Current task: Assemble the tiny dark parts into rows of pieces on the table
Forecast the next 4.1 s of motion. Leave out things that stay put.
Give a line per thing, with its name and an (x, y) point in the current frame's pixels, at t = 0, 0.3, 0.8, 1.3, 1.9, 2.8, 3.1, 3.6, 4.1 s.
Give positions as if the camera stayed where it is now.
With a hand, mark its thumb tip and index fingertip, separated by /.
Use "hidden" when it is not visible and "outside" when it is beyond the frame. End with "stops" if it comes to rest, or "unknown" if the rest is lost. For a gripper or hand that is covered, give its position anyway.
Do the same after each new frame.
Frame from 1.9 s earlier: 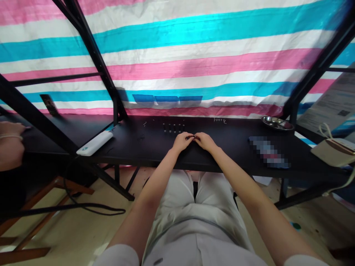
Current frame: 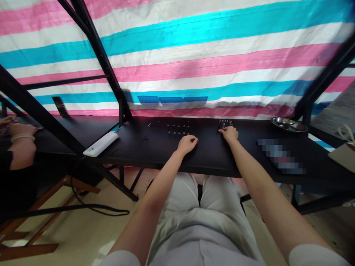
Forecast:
tiny dark part: hidden hidden hidden (188, 122) (197, 134) (199, 136) (200, 137) (199, 136) (199, 134)
left hand: (197, 140)/(198, 141) (197, 140)/(198, 141) (191, 137)/(192, 131) (191, 134)/(188, 124) (195, 135)/(198, 134) (198, 138)/(199, 136) (199, 138)/(199, 136) (199, 136)/(198, 137) (198, 134)/(197, 139)
right hand: (219, 130)/(222, 130) (220, 131)/(222, 130) (214, 137)/(213, 138) (208, 138)/(209, 139) (203, 139)/(202, 135) (204, 140)/(204, 140) stops

